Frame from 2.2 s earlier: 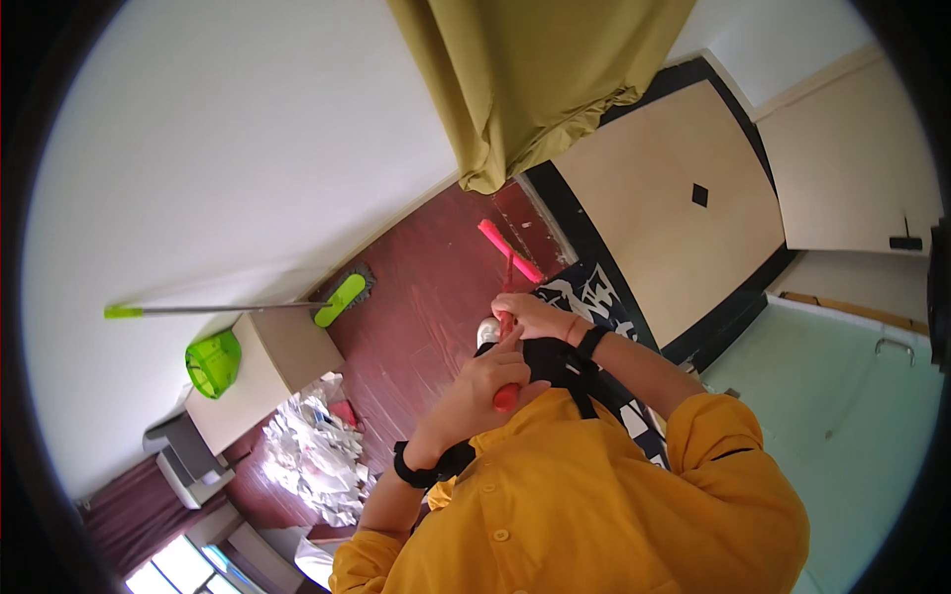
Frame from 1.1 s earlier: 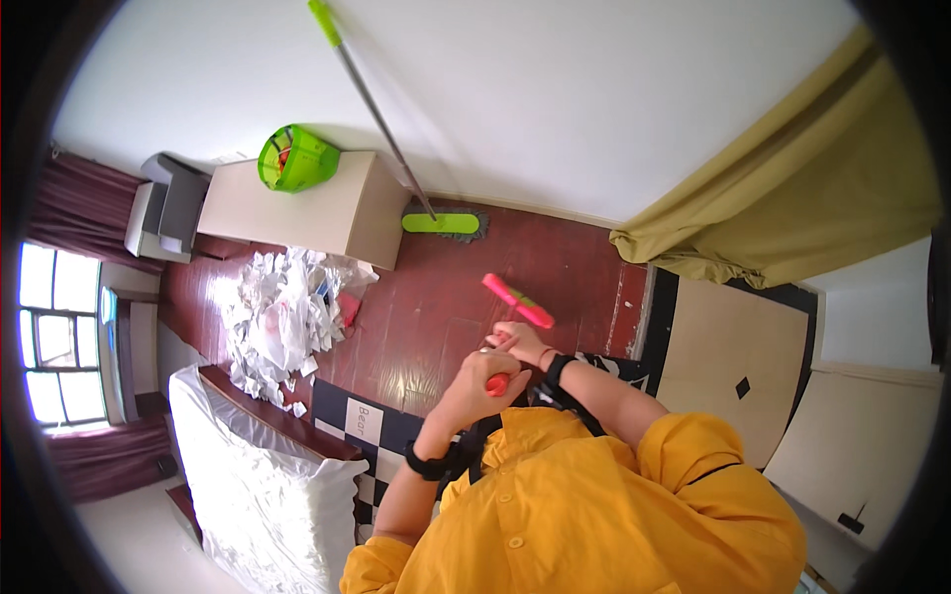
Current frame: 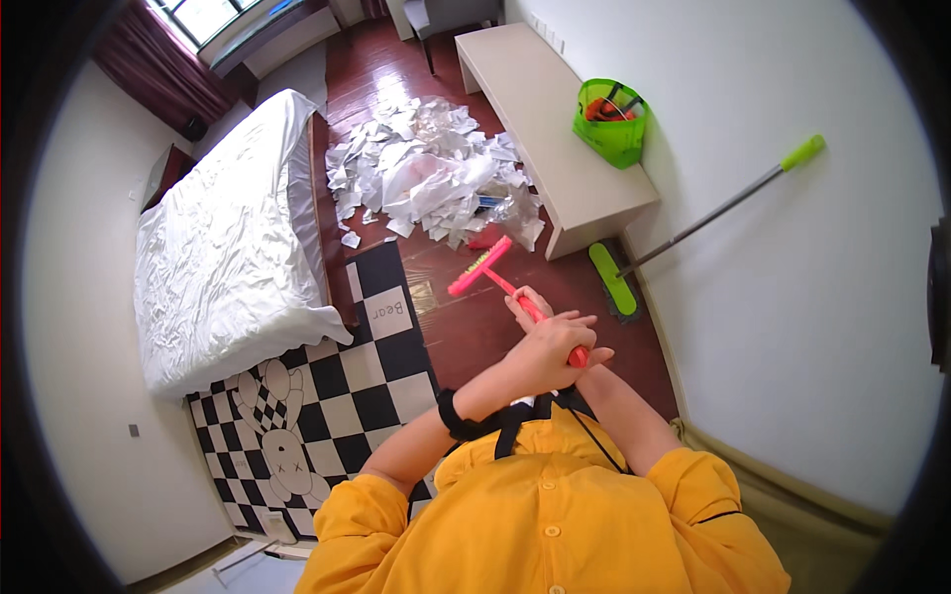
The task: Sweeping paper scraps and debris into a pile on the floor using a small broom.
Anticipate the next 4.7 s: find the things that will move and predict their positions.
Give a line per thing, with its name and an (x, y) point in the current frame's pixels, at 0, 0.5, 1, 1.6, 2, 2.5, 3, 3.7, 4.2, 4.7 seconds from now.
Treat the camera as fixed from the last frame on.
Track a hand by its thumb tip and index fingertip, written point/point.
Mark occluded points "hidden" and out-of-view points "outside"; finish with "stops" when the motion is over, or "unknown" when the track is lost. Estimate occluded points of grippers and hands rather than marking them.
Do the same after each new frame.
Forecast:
pink-red broom: (513, 291) (503, 257) (470, 150) (474, 137) (474, 138) (400, 119) (383, 120) (333, 161) (327, 98) (295, 162)
left hand: (603, 354)/(578, 354) (524, 243)/(520, 249) (510, 145)/(492, 148) (487, 134)/(456, 137) (489, 118)/(471, 124) (410, 66)/(400, 80) (413, 100)/(406, 104) (339, 108)/(334, 118) (333, 68)/(324, 81) (303, 89)/(307, 96)
right hand: (510, 310)/(513, 304) (473, 288)/(478, 285) (457, 186)/(468, 189) (465, 197)/(480, 198) (483, 180)/(495, 183) (423, 156)/(436, 159) (400, 144)/(411, 146) (354, 193)/(366, 191) (351, 136)/(362, 129) (327, 186)/(331, 188)

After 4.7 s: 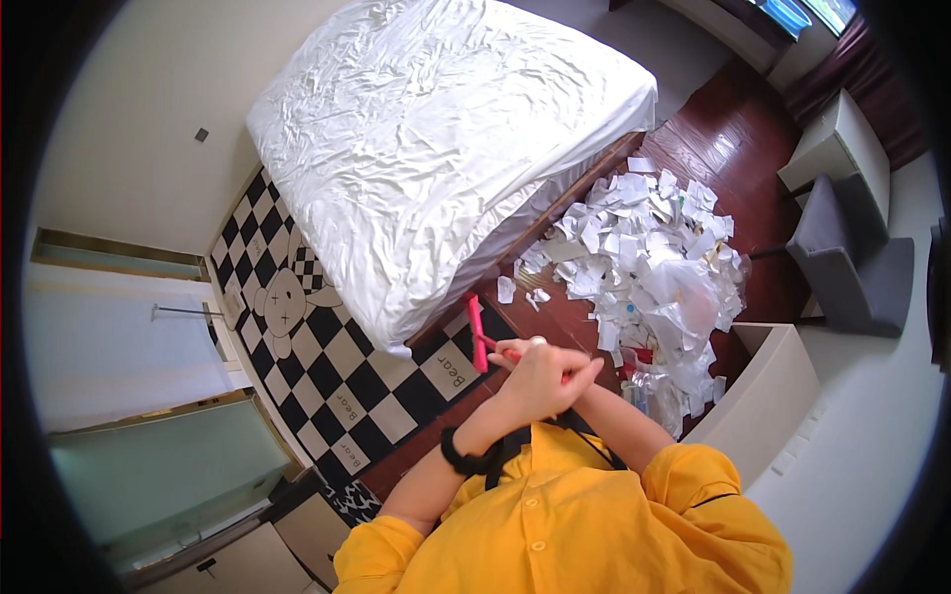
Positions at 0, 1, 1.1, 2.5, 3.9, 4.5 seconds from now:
pink-red broom: (495, 347) (509, 287) (515, 278) (606, 220) (652, 175) (665, 150)
left hand: (601, 368)/(587, 382) (644, 272)/(630, 285) (643, 261)/(630, 274) (752, 291)/(735, 294) (782, 276)/(770, 275) (740, 154)/(729, 161)
right hand: (502, 365)/(506, 362) (521, 312)/(525, 310) (526, 305)/(530, 304) (600, 259)/(606, 264) (635, 226)/(642, 231) (643, 176)/(647, 176)

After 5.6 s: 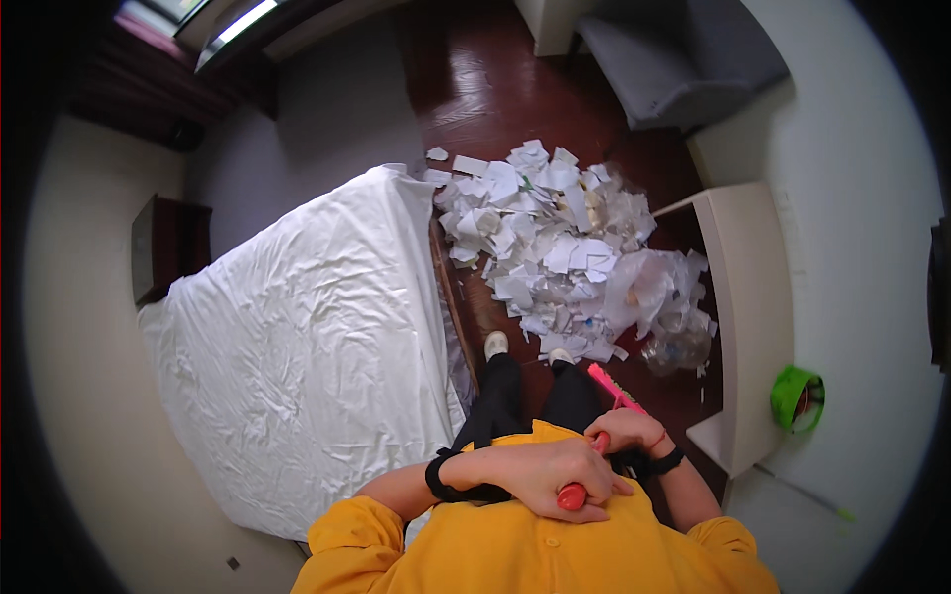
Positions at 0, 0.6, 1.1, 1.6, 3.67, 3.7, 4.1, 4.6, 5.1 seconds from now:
pink-red broom: (614, 411) (583, 354) (556, 298) (660, 412) (701, 369) (699, 366) (733, 398) (738, 421) (747, 363)
left hand: (603, 510)/(569, 498) (594, 402)/(585, 404) (610, 448)/(595, 450) (650, 481)/(639, 472) (720, 397)/(712, 405) (723, 398)/(714, 407) (743, 482)/(743, 481) (753, 450)/(747, 441) (756, 358)/(757, 352)
right hand: (589, 457)/(599, 447) (550, 356)/(558, 366) (508, 316)/(519, 322) (594, 406)/(605, 413) (653, 336)/(651, 348) (650, 332)/(649, 344) (671, 378)/(667, 386) (700, 414)/(706, 416) (707, 345)/(707, 359)

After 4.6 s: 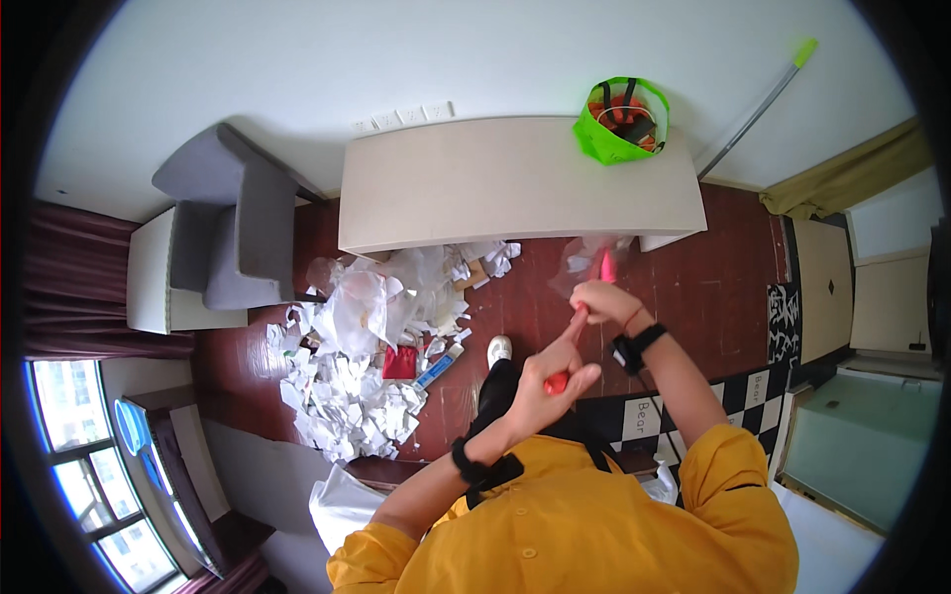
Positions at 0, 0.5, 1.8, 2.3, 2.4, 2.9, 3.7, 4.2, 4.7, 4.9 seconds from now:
pink-red broom: (585, 304) (515, 265) (542, 268) (420, 369) (410, 399) (464, 334) (393, 398) (468, 352) (379, 398) (350, 411)
left hand: (593, 367)/(571, 377) (476, 307)/(477, 291) (528, 285)/(525, 303) (453, 404)/(458, 432) (450, 440)/(458, 471) (475, 396)/(476, 411) (421, 443)/(426, 465) (446, 398)/(455, 411) (396, 404)/(395, 422) (395, 414)/(395, 437)
right hand: (576, 320)/(584, 310) (489, 305)/(510, 301) (539, 276)/(551, 271) (435, 372)/(442, 360) (432, 400)/(440, 385) (481, 330)/(489, 320) (425, 387)/(428, 376) (499, 353)/(502, 345) (397, 391)/(395, 386) (369, 417)/(379, 410)

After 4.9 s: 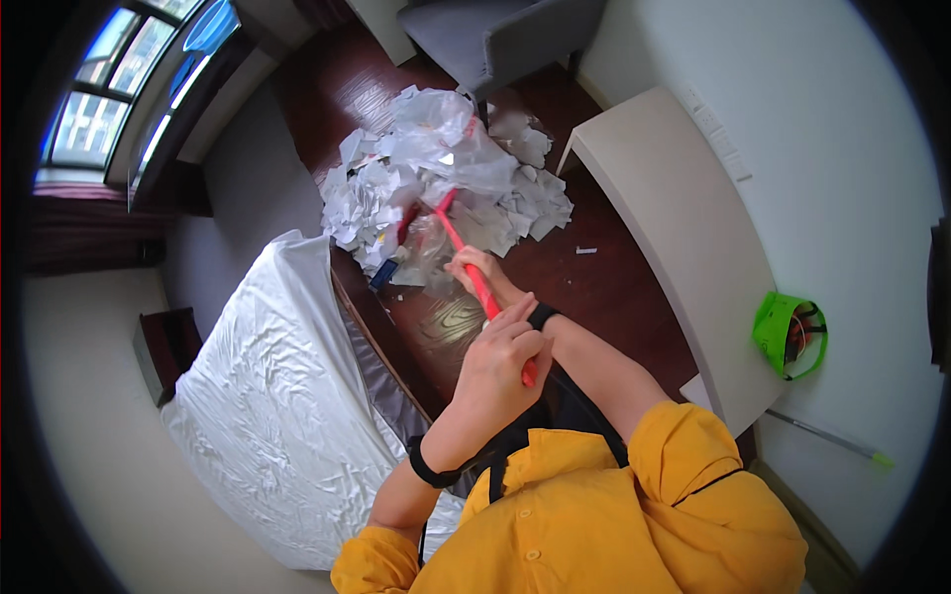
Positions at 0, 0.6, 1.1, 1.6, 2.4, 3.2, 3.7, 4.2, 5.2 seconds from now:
pink-red broom: (465, 257) (579, 312) (536, 288) (645, 360) (624, 335) (591, 320) (639, 405) (578, 433) (466, 340)
left hand: (548, 337)/(527, 354) (540, 437)/(516, 452) (590, 362)/(566, 380) (583, 427)/(585, 428) (664, 423)/(635, 446) (629, 406)/(612, 433) (616, 425)/(604, 429) (555, 465)/(555, 458) (417, 481)/(381, 486)
right hand: (445, 266)/(459, 270) (531, 341)/(549, 342) (495, 296)/(512, 297) (575, 365)/(587, 367) (554, 332)/(565, 328) (522, 326)/(533, 323) (594, 393)/(603, 388) (549, 429)/(557, 421) (451, 340)/(472, 341)

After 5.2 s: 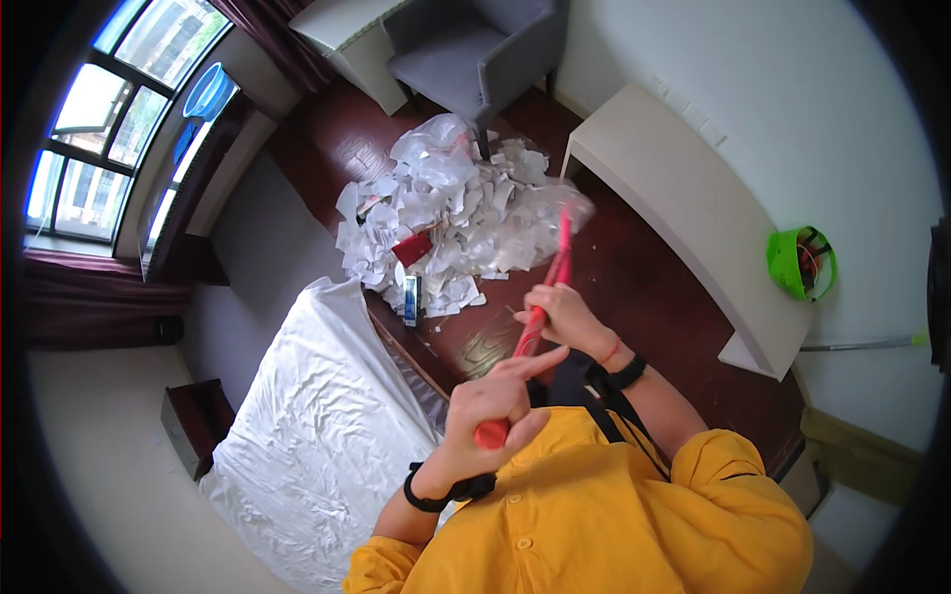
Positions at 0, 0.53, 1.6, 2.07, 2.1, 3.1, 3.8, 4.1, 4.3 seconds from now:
pink-red broom: (545, 293) (594, 228) (573, 179) (460, 168) (451, 169) (481, 123) (397, 171) (398, 151) (441, 127)
left hand: (545, 409)/(510, 426) (591, 236)/(579, 247) (569, 185)/(549, 190) (479, 170)/(467, 175) (473, 170)/(461, 175) (465, 131)/(450, 144) (395, 161)/(382, 173) (365, 146)/(358, 164) (386, 133)/(381, 151)
right hand: (519, 319)/(539, 315) (564, 259)/(576, 259) (549, 221)/(563, 224) (449, 209)/(463, 209) (440, 210)/(454, 210) (476, 174)/(490, 170) (399, 221)/(412, 216) (404, 214)/(416, 208) (452, 187)/(455, 184)

